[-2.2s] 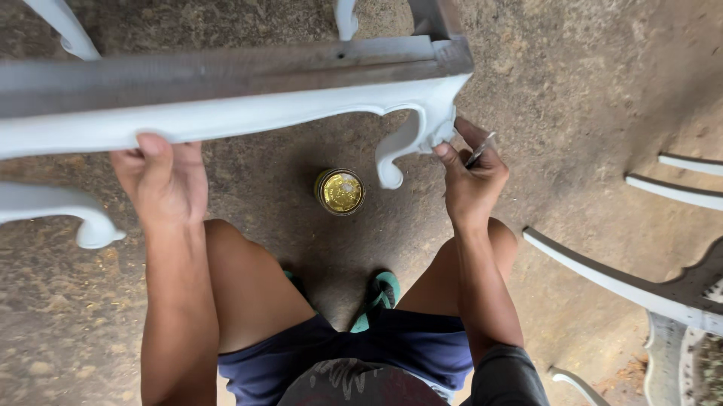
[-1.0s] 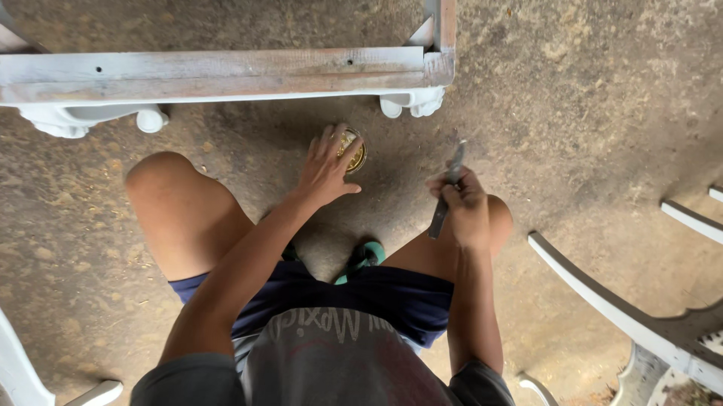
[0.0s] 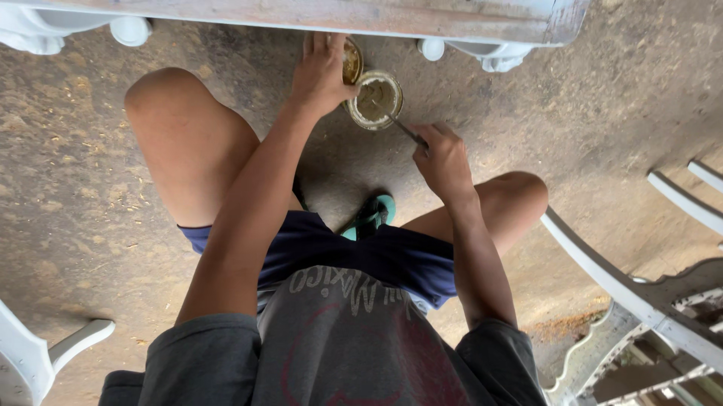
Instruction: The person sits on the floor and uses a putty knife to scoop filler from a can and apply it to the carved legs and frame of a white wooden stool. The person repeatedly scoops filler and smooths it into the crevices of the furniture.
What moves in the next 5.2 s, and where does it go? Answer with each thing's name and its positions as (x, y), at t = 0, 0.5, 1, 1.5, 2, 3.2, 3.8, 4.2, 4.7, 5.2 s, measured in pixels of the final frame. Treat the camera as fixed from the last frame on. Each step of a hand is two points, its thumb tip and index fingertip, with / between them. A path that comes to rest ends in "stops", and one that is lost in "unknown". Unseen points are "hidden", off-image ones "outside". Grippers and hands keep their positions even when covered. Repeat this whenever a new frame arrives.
white carved wooden stool frame: (277, 11) (277, 11) (277, 11) (277, 11) (277, 11) outside outside outside outside outside
metal putty knife: (407, 131) (380, 103) (363, 87) (384, 98) (457, 151) (568, 92) outside outside outside outside
round gold can lid: (345, 62) (335, 58) (338, 57) (337, 58) (372, 98) (350, 94) stops
left hand: (362, 88)/(345, 21) (355, 75)/(332, 10) (356, 75)/(331, 18) (357, 76)/(329, 17) (378, 127)/(392, 68) outside outside outside outside outside
right hand: (421, 143)/(414, 125) (385, 110)/(381, 96) (370, 98)/(366, 83) (405, 107)/(400, 96) (482, 162)/(478, 150) (558, 113)/(570, 101) outside outside outside outside

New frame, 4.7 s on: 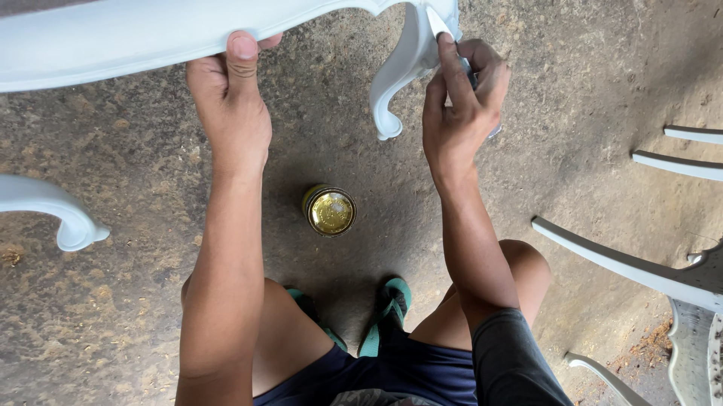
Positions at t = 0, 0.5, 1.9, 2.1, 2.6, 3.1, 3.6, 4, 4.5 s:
white carved wooden stool frame: (169, 32) (165, 32) (165, 24) (162, 24) (157, 24) stops
metal putty knife: (459, 56) (442, 40) (358, 63) (357, 52) (365, 60) (361, 58) (374, 53) (388, 56) (386, 58)
left hand: (244, 47)/(253, 22) (247, 48)/(259, 27) (233, 50)/(249, 40) (232, 51)/(248, 40) (229, 51)/(247, 42) (228, 51)/(248, 42) (227, 50)/(247, 44) stops
right hand: (449, 70)/(443, 38) (448, 67)/(441, 37) (353, 59)/(392, 35) (345, 54)/(387, 32) (352, 68)/(387, 42) (351, 62)/(385, 37) (359, 70)/(385, 42) (378, 83)/(395, 54) (372, 82)/(387, 53)

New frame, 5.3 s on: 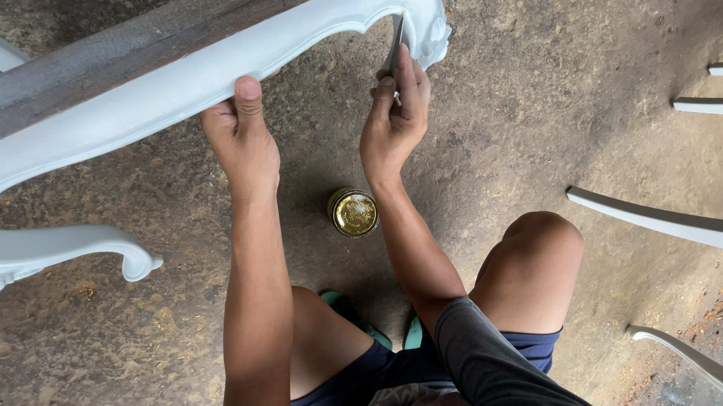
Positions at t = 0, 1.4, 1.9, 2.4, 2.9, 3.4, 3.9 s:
white carved wooden stool frame: (186, 74) (177, 87) (150, 100) (386, 74) (189, 115) (213, 109) (247, 95)
metal putty knife: (395, 54) (512, 18) (488, 97) (448, 166) (399, 166) (392, 94) hidden
left hand: (248, 88)/(260, 76) (256, 90)/(270, 80) (256, 85)/(273, 90) (264, 76)/(282, 79) (269, 84)/(280, 67) (270, 105)/(266, 87) (334, 89)/(327, 68)
right hand: (392, 78)/(405, 48) (485, 32)/(445, 9) (498, 97)/(490, 99) (456, 170)/(451, 161) (412, 161)/(407, 160) (416, 97)/(405, 84) (438, 55)/(436, 45)

